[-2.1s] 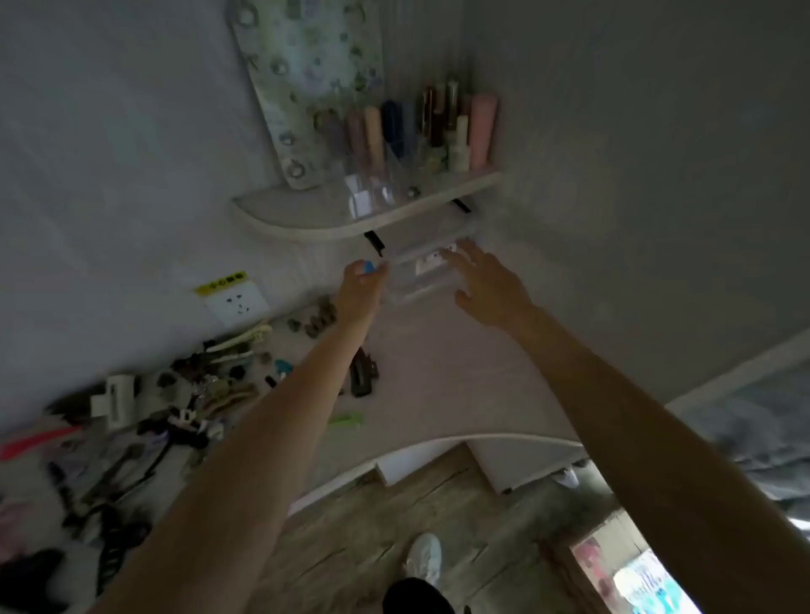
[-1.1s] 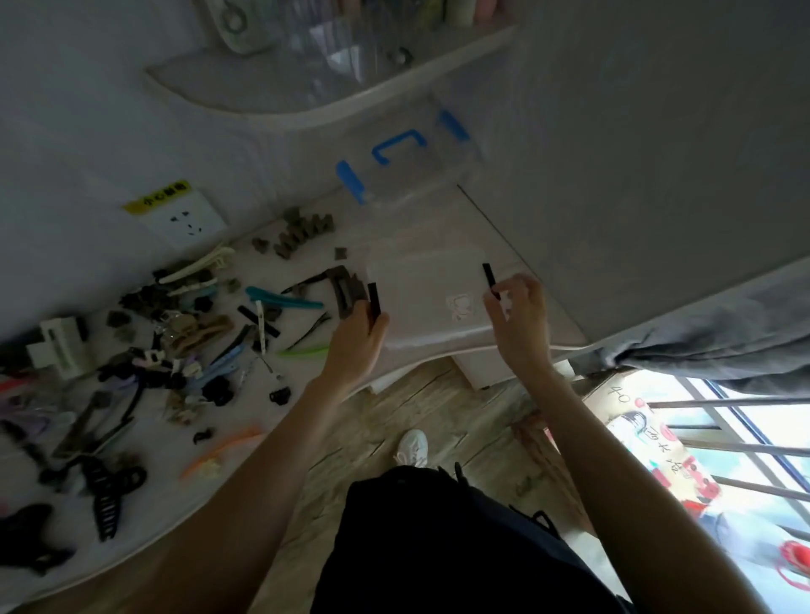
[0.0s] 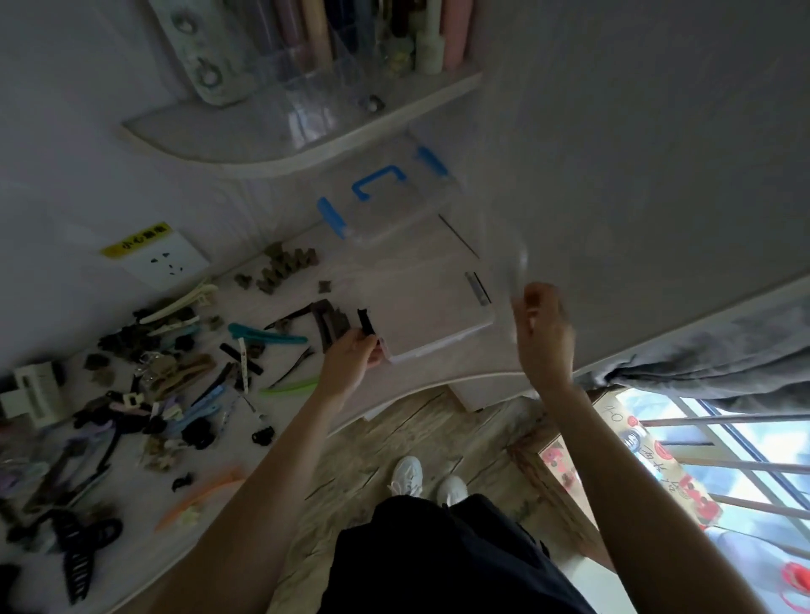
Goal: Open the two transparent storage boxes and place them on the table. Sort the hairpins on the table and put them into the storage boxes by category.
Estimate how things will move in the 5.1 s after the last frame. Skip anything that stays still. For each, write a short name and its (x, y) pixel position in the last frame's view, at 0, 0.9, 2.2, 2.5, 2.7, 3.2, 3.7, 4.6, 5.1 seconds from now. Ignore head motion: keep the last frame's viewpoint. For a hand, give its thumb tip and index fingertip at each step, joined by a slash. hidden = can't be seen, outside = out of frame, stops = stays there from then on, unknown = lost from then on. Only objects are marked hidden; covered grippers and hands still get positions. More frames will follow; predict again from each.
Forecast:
clear box with black latches: (425, 311) (458, 301) stops
clear box with blue latches: (386, 203) (391, 205) (371, 234) (371, 235) (378, 232) (389, 232) stops
clear lid with blue handle: (383, 187) (387, 188) (410, 178) (446, 177) (456, 177) (466, 187) stops
olive wavy claw clip: (286, 266) (286, 266) (286, 266) (286, 266) (286, 266) (286, 266) (286, 266) (286, 266) (236, 284)
long orange hair clip: (200, 499) (200, 499) (200, 499) (200, 499) (200, 499) (200, 499) (231, 479) (158, 444) (158, 444)
left hand: (372, 337)/(380, 343) (359, 232)/(327, 222) (309, 272)/(312, 270) (339, 269)/(300, 256) (352, 270)/(311, 250) (358, 269)/(321, 252) (263, 465)/(192, 459) (139, 451)/(110, 427) (237, 416)/(199, 377)
right hand: (518, 299)/(524, 296) (417, 213)/(415, 196) (432, 226)/(423, 207) (459, 214)/(472, 178) (474, 216)/(475, 168) (454, 242)/(439, 214) (344, 398)/(324, 332) (232, 350)/(224, 313) (234, 306)/(240, 277)

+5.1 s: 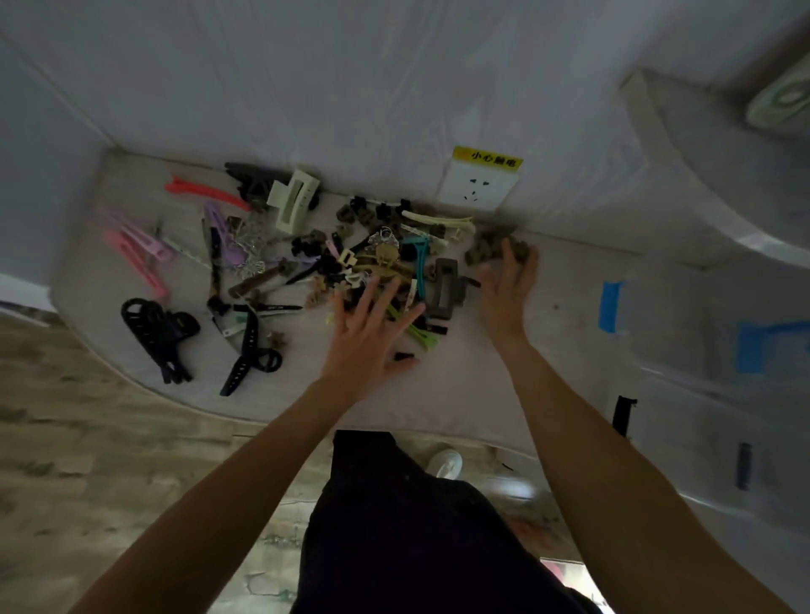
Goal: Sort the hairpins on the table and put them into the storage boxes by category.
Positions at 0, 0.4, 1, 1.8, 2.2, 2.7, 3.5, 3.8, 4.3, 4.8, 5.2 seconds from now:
dark brown rectangular claw clip: (445, 289) (445, 289) (444, 281) (672, 291) (632, 336) (639, 340) hidden hidden hidden hidden hidden
olive wavy claw clip: (501, 248) (448, 237) (497, 274) (724, 350) (700, 324) (635, 329) stops
long black claw clip: (251, 357) (251, 357) (251, 357) (251, 357) (251, 357) (251, 357) (284, 336) (303, 322) (500, 295) (726, 359) (665, 341)
tan claw clip: (383, 270) (383, 270) (383, 270) (383, 270) (383, 270) (383, 270) (354, 253) (380, 257) (575, 318) (779, 366) (725, 345)
left hand: (417, 359)/(415, 301) (399, 307)/(395, 268) (432, 290)/(451, 249) (682, 319)/(649, 275) (650, 325)/(615, 313) (586, 311)/(597, 293) (306, 351)/(275, 314) (323, 333)/(293, 301) (512, 312)/(485, 250) (758, 347)/(745, 317) (694, 330)/(673, 310)
right hand: (483, 265)/(504, 242) (463, 249)/(465, 226) (500, 276)/(518, 267) (735, 361)/(753, 346) (712, 330)/(729, 320) (681, 328)/(664, 320) (361, 265)/(359, 233) (388, 253)/(385, 231) (599, 328)/(604, 313) outside (754, 348)/(764, 341)

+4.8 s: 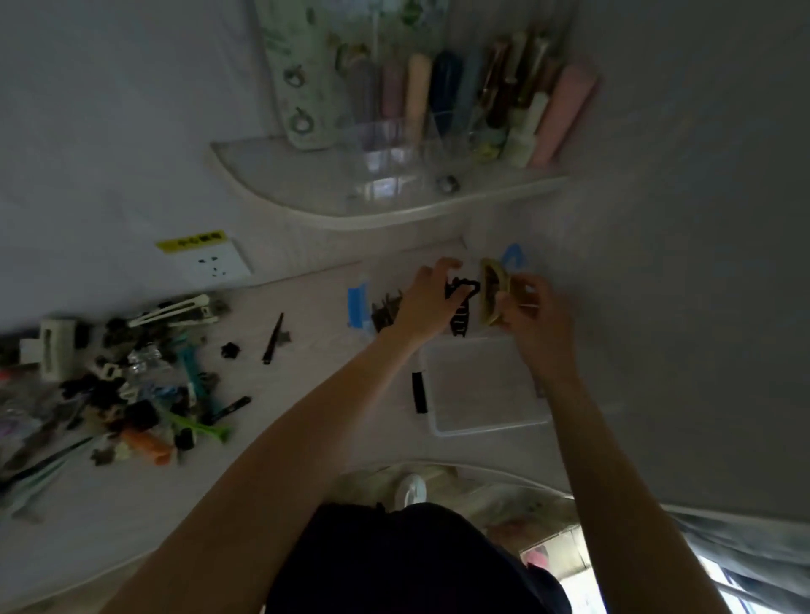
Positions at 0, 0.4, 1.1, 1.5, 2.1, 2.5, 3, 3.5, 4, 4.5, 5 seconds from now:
long black claw clip: (461, 304) (430, 310) (418, 317) (414, 320) (414, 320) hidden hidden hidden hidden hidden hidden
tan claw clip: (494, 291) (470, 292) (444, 313) stops
cream rectangular claw clip: (54, 349) (54, 349) (54, 349) (54, 349) (54, 349) (67, 343) outside outside (325, 298) (406, 289) (394, 289)
dark toothed claw clip: (9, 347) (9, 347) (9, 347) (9, 347) (9, 347) (9, 347) (1, 346) (71, 330) (392, 315) (440, 278) (421, 315)
left hand: (469, 285)/(459, 266) (441, 292)/(425, 284) (409, 303)/(413, 292) (183, 368)/(194, 373) (1, 394)/outside (63, 358)/(37, 343) outside outside (329, 299)/(321, 280) (399, 288)/(414, 251) (367, 291)/(370, 259)
right hand: (499, 293)/(504, 279) (464, 288)/(476, 278) (457, 305)/(454, 287) (283, 352)/(273, 348) (129, 392)/(114, 360) (161, 363)/(153, 338) (20, 368)/outside (40, 358)/(39, 316) (375, 318)/(402, 297) (443, 295)/(449, 271) (425, 292)/(412, 281)

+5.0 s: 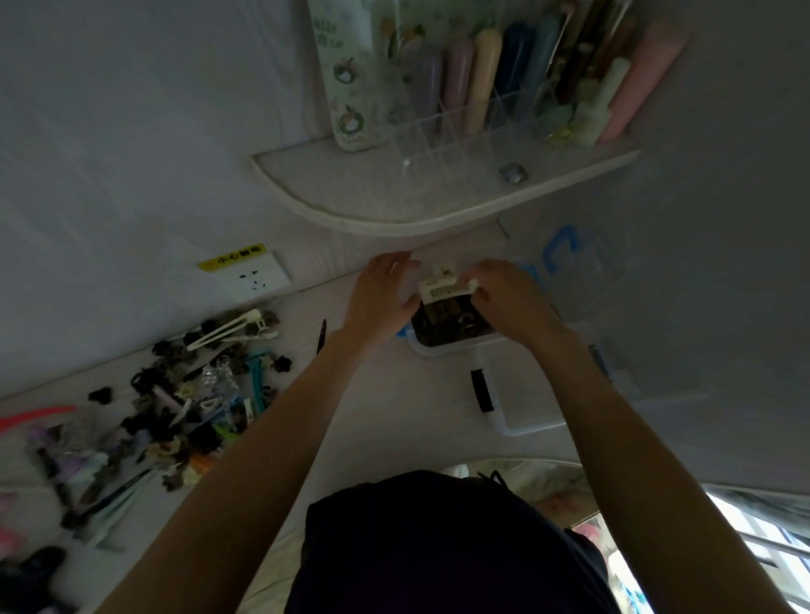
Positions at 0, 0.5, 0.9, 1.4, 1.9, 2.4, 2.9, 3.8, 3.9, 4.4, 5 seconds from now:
cream rectangular claw clip: (444, 286) (433, 285) (424, 288) (436, 283) stops
black looped claw clip: (30, 580) (30, 580) (30, 580) (30, 580) (53, 546) (77, 520) (53, 524) (475, 277) (484, 258) (492, 280) (492, 280)
silver butterfly claw clip: (78, 433) (78, 433) (78, 433) (78, 433) (78, 433) (79, 438) (87, 420) (542, 274) (546, 272) (513, 277) (434, 314)
left hand: (416, 291)/(416, 257) (415, 301)/(405, 263) (415, 299)/(405, 264) (174, 449)/(172, 433) (52, 558)/outside (58, 550)/(1, 533) (60, 525)/outside (488, 299)/(470, 248) (502, 273)/(472, 243) (455, 298)/(454, 273) (388, 301)/(387, 282)
right hand: (479, 287)/(462, 276) (457, 294)/(451, 288) (440, 291)/(433, 286) (247, 414)/(238, 404) (190, 473)/(157, 456) (72, 468)/(69, 440) (56, 445)/(87, 406) (527, 286)/(541, 267) (535, 283)/(544, 263) (524, 275)/(512, 256) (451, 312)/(433, 301)

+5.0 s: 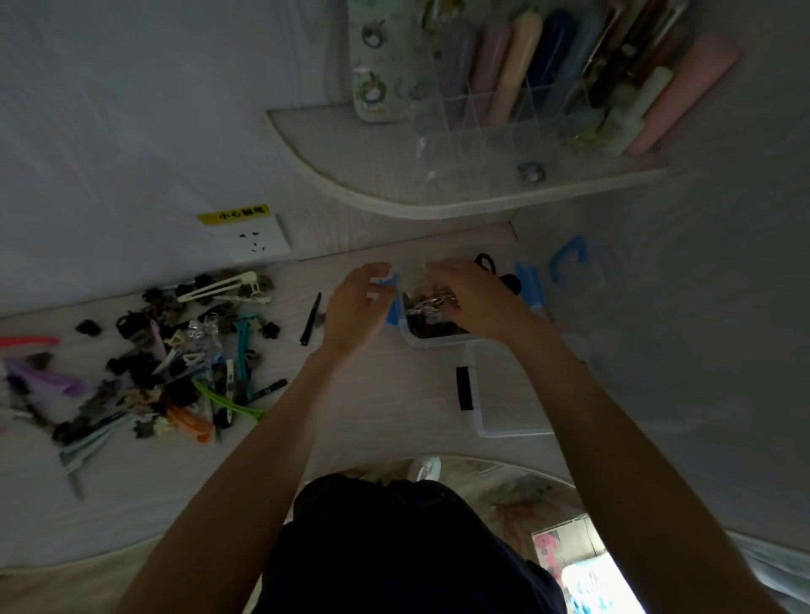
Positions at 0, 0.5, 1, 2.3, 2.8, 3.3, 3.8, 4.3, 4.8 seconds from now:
black looped claw clip: (496, 275) (496, 275) (465, 298) (491, 287) stops
shiny silver claw clip: (202, 338) (202, 338) (202, 338) (212, 334) (223, 315) (248, 327) (345, 347) (523, 292) (507, 315)
small black claw clip: hidden hidden hidden (122, 325) (123, 303) (120, 312) (234, 308) (436, 282) (416, 273)
left hand: (385, 284)/(387, 264) (378, 300)/(387, 280) (385, 302)/(390, 273) (170, 389)/(147, 350) (133, 317)/(120, 289) (120, 312)/(114, 301) (246, 315)/(230, 296) (439, 295)/(438, 273) (425, 301)/(426, 283)
right hand: (447, 304)/(430, 290) (445, 315)/(448, 315) (463, 265)/(460, 263) (221, 346)/(214, 313) (204, 334)/(230, 301) (227, 340)/(256, 320) (315, 351)/(346, 332) (514, 310)/(524, 286) (521, 315)/(515, 325)

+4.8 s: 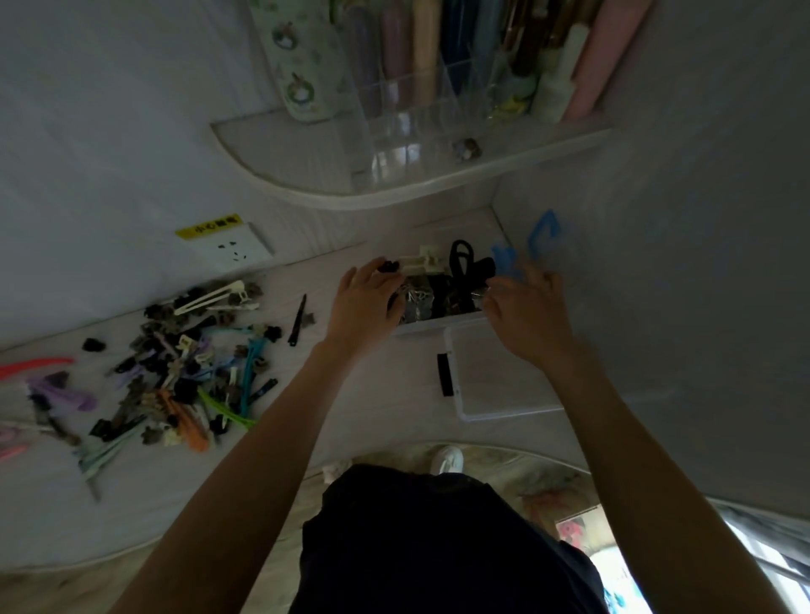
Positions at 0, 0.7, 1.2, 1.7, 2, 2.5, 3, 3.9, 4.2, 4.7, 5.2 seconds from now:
small black claw clip: (390, 266) (375, 273) hidden hidden hidden hidden hidden hidden hidden hidden hidden
long orange hair clip: (185, 420) (176, 420) (169, 419) (169, 404) (145, 399) (196, 404) (190, 401) (216, 354) (215, 355) (189, 335) (313, 323)
long green hair clips: (225, 409) (225, 409) (220, 389) (250, 334) (250, 345) (269, 358) (250, 344) (249, 346) (244, 399) (278, 341) (482, 352)
left hand: (399, 292)/(401, 274) (187, 421)/(168, 412) (182, 425)/(162, 411) (173, 415)/(159, 410) (143, 400)/(140, 406) (198, 420)/(181, 417) (175, 422)/(173, 418) (201, 366)/(199, 352) (196, 367)/(196, 355) (189, 346)/(187, 344) (328, 340)/(327, 339)
right hand: (491, 296)/(493, 308) (266, 419)/(262, 395) (239, 395)/(232, 383) (277, 345)/(262, 324) (270, 344)/(264, 332) (279, 346)/(276, 339) (258, 352)/(263, 332) (250, 354)/(253, 330) (251, 394)/(252, 379) (268, 360)/(283, 359) (456, 363)/(472, 362)

